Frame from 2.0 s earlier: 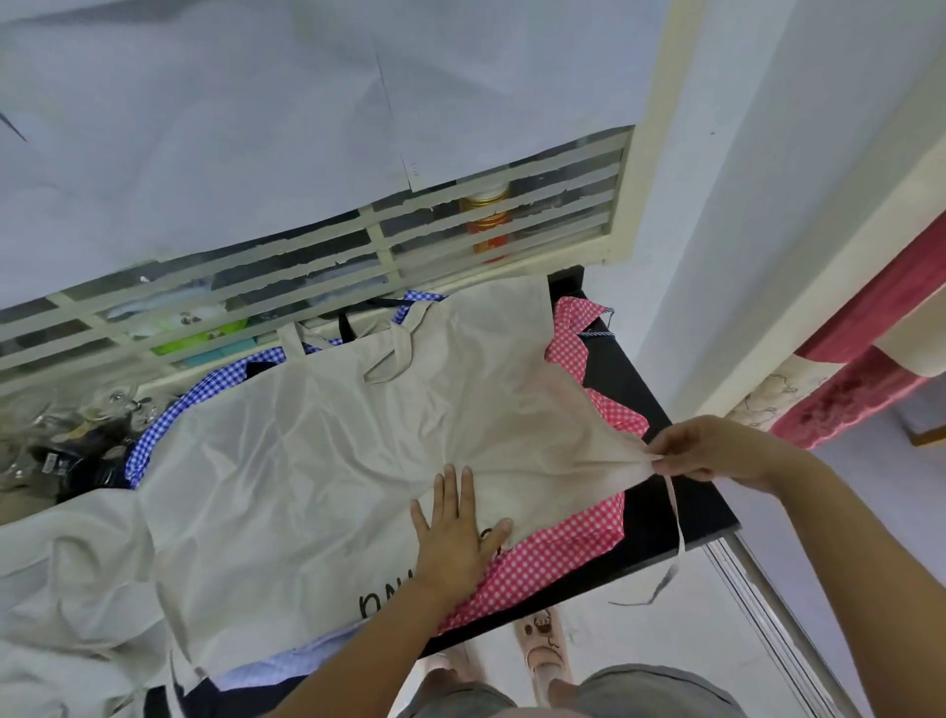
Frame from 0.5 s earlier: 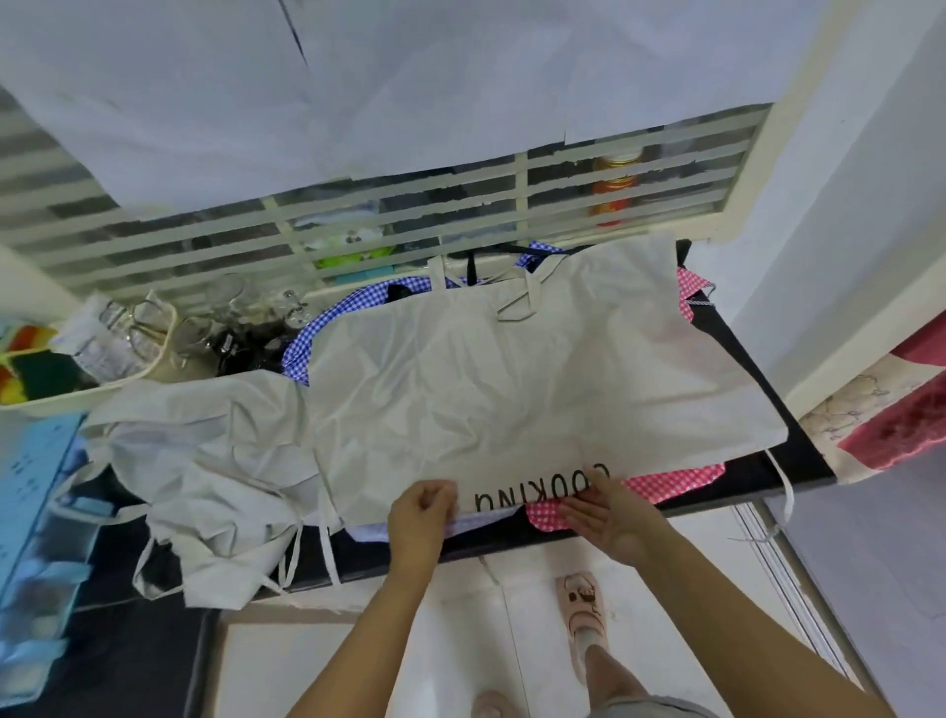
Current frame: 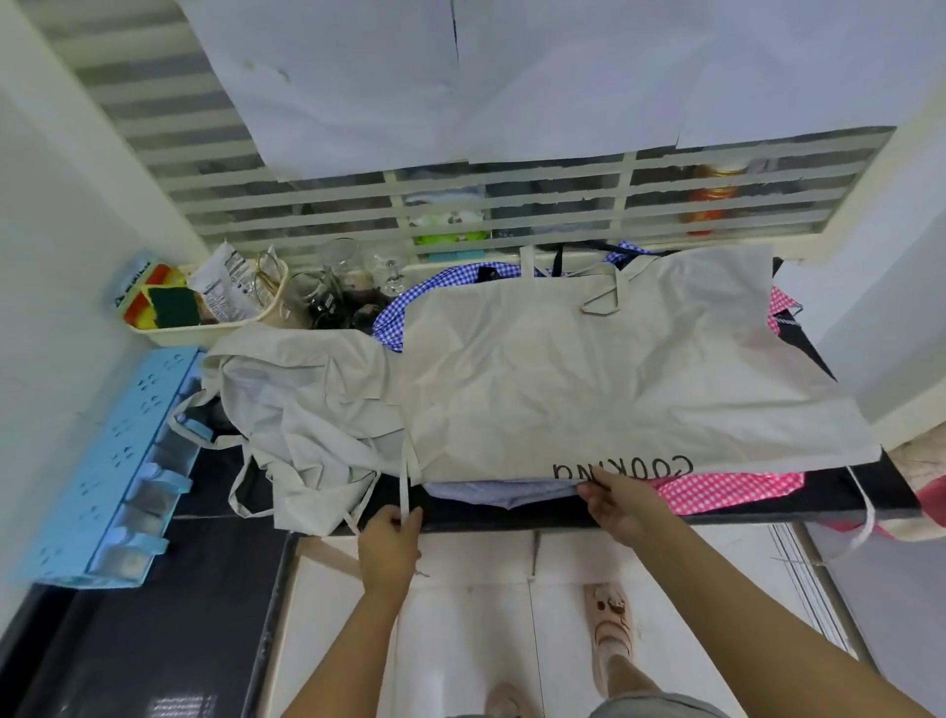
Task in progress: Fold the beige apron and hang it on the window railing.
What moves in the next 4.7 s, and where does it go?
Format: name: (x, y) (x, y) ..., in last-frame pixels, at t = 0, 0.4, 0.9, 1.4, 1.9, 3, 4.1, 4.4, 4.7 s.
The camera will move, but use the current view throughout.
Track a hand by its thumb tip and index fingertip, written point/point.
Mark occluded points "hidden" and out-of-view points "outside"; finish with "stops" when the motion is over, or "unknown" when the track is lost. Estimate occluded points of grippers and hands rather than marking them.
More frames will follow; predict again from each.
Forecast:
beige apron with cooking print: (609, 378) (618, 375) (619, 378) (620, 381) (617, 384) (622, 416) (606, 415) (618, 418) (618, 398)
left hand: (418, 512)/(411, 530) (307, 391)/(270, 362) (445, 495)/(440, 531) (417, 479)/(428, 500) (402, 448)/(408, 478) (454, 529)/(446, 518) (527, 413)/(498, 372) (603, 362)/(583, 324) (598, 357)/(593, 355)
right hand: (590, 473)/(587, 479) (608, 483)/(603, 487) (549, 472)/(547, 474) (558, 473)/(555, 473) (581, 465)/(576, 464) (593, 505)/(596, 515) (639, 432)/(636, 415) (696, 356)/(690, 340) (699, 313)/(688, 288)

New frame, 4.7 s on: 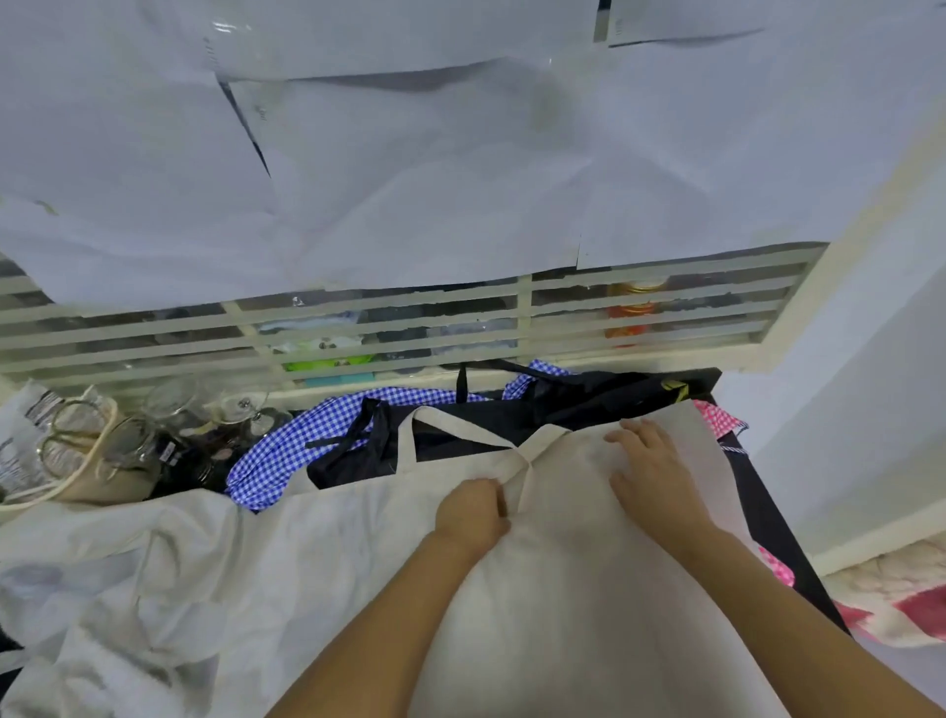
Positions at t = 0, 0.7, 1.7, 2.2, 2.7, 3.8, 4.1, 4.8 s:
beige apron with cooking print: (525, 585) (530, 553) (521, 566) (536, 561) (524, 586) (486, 629) (487, 634) (493, 622)
left hand: (503, 521)/(499, 512) (478, 458)/(479, 465) (413, 456)/(406, 466) (412, 458)/(403, 470) (455, 477)/(434, 456) outside/(617, 635) outside/(613, 633) (518, 681)/(526, 652)
right hand: (620, 469)/(607, 433) (599, 480)/(584, 470) (581, 445)/(565, 451) (546, 368)/(547, 334) (635, 382)/(636, 386) (853, 716)/(822, 708) (871, 658)/(859, 676) (652, 717)/(632, 626)

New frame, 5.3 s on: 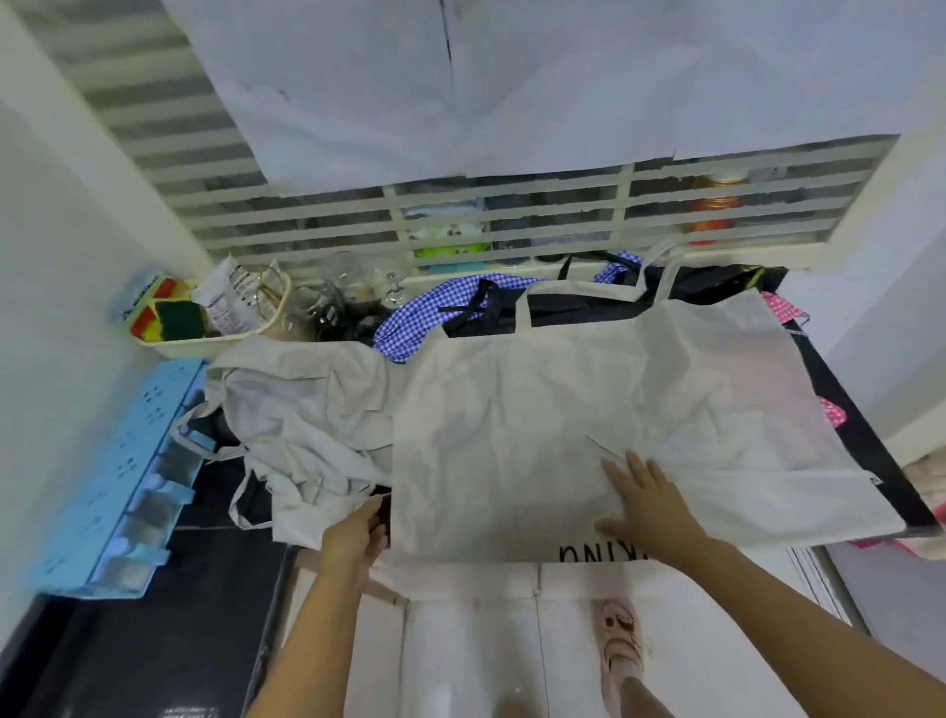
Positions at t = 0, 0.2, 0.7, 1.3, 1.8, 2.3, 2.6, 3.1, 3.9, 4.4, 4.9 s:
beige apron with cooking print: (613, 437) (604, 436) (590, 434) (612, 427) (602, 438) (611, 441) (613, 430) (621, 433) (663, 450) (629, 419) (613, 432)
left hand: (383, 504)/(385, 508) (383, 482)/(390, 491) (272, 404)/(292, 406) (561, 512)/(543, 459) (571, 566)/(578, 519) (593, 469)/(593, 479) (615, 475)/(602, 473) (587, 541)/(594, 472) (579, 497)/(574, 500) (613, 434)/(596, 433) (672, 429)/(652, 425)
right hand: (594, 518)/(609, 452) (582, 519)/(600, 448) (585, 526)/(600, 450) (601, 528)/(632, 448) (744, 608)/(691, 481) (747, 583)/(712, 463) (782, 571)/(704, 483) (781, 519)/(715, 488) (810, 485)/(793, 493) (778, 418)/(735, 425) (804, 439)/(802, 395)

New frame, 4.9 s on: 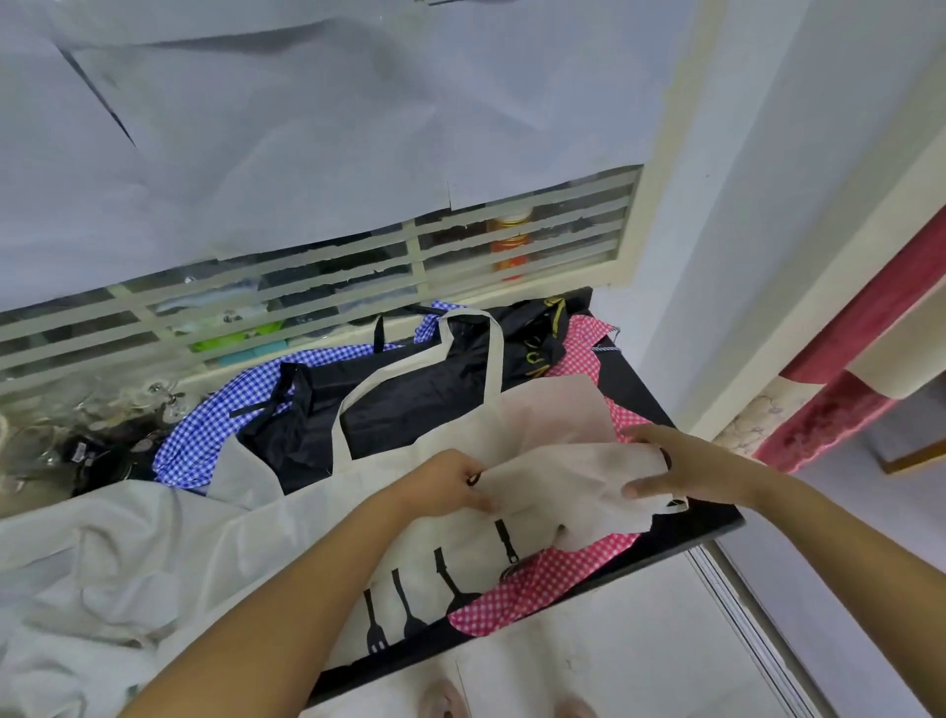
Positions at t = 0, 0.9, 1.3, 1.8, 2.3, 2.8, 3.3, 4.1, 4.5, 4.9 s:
beige apron with cooking print: (443, 526) (449, 544) (459, 528) (458, 524) (460, 522) (457, 502) (454, 498) (448, 509) (453, 513) (456, 518)
left hand: (501, 505)/(486, 500) (473, 521)/(473, 520) (587, 503)/(570, 478) (623, 487)/(613, 504) (604, 438)/(581, 462) (493, 444)/(477, 455) (477, 424)/(461, 437) (475, 518)/(419, 484) (477, 531)/(427, 488) (469, 540)/(418, 495)
right hand: (616, 494)/(614, 433) (672, 509)/(684, 502) (701, 473)/(689, 465) (688, 449)/(669, 448) (645, 430)/(638, 443) (621, 390)/(620, 409) (621, 368)/(638, 370) (623, 433)/(620, 435) (626, 466)/(639, 483) (623, 488)/(635, 494)

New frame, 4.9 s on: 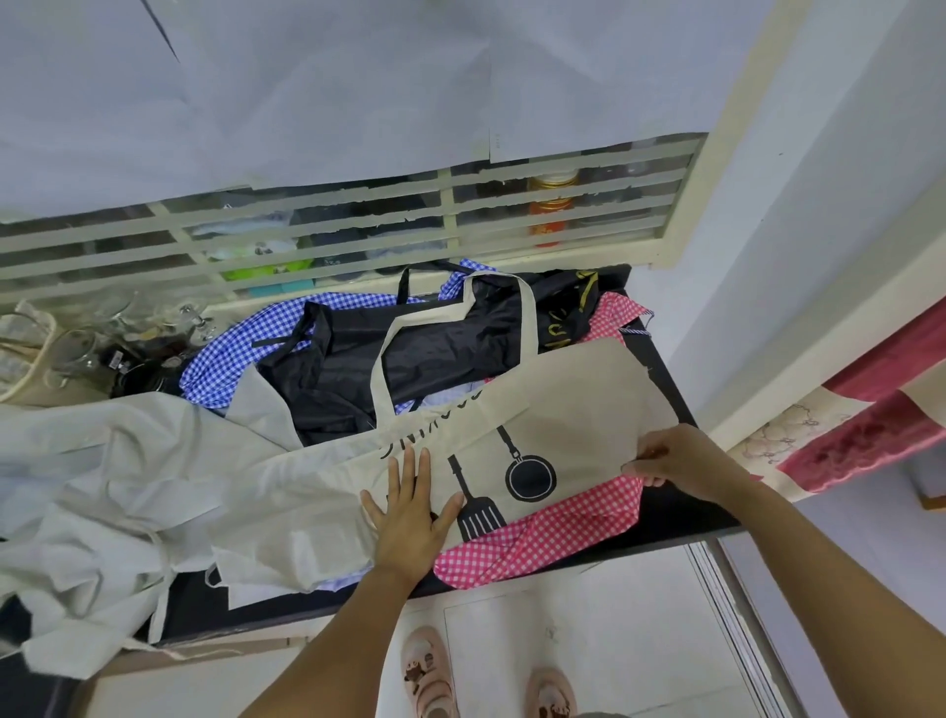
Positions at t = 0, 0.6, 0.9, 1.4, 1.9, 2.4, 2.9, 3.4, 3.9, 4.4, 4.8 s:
beige apron with cooking print: (451, 474) (461, 465) (454, 469) (426, 471) (446, 454) (447, 451) (460, 448) (461, 454) (454, 459) (474, 459) (471, 520)
left hand: (460, 496)/(419, 447) (293, 520)/(253, 492) (227, 544)/(174, 555) (243, 550)/(239, 542) (238, 502)/(247, 517) (244, 496)/(232, 526) (356, 582)/(337, 523) (318, 613)/(338, 516) (385, 524)/(375, 464) (326, 494)/(335, 492) (257, 500)/(273, 493)
right hand: (624, 471)/(636, 479) (448, 497)/(433, 464) (364, 472)/(341, 440) (315, 460)/(317, 462) (375, 416)/(382, 420) (381, 531)/(368, 472) (477, 536)/(431, 484) (506, 481)/(476, 442) (513, 474)/(472, 433) (594, 413)/(584, 431) (639, 448)/(612, 458)

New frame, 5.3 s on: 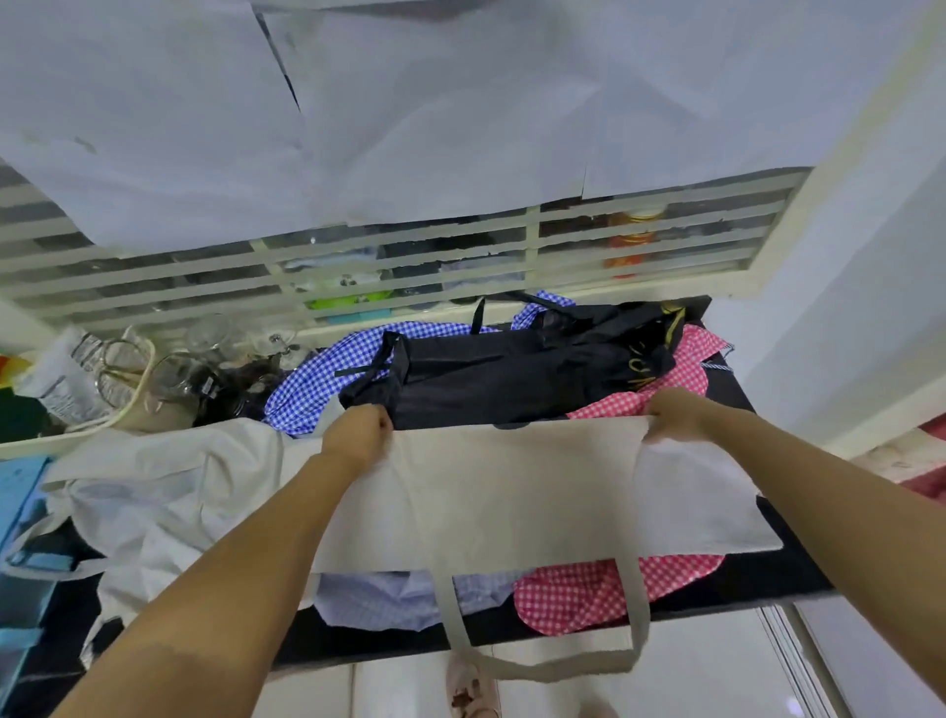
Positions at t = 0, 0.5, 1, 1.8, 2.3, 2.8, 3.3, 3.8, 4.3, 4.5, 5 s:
beige apron with cooking print: (525, 496) (509, 501) (519, 506) (599, 541) (505, 513) (474, 515) (472, 505) (477, 498) (469, 488) (475, 493) (477, 494)
left hand: (373, 433)/(384, 431) (583, 503)/(541, 444) (618, 501)/(562, 450) (680, 518)/(622, 476) (424, 456)/(487, 472) (375, 497)/(368, 514) (362, 497)/(365, 502) (370, 497)/(370, 504) (374, 486)/(372, 479) (374, 488)/(351, 505) (370, 481)/(346, 451)
right hand: (649, 441)/(660, 439) (670, 442)/(684, 437) (717, 510)/(711, 483) (808, 561)/(792, 558) (484, 444)/(494, 431) (484, 468)/(491, 442) (548, 495)/(539, 481) (546, 483)/(524, 461) (357, 437)/(338, 431) (359, 463)/(370, 456) (368, 445)/(381, 445)

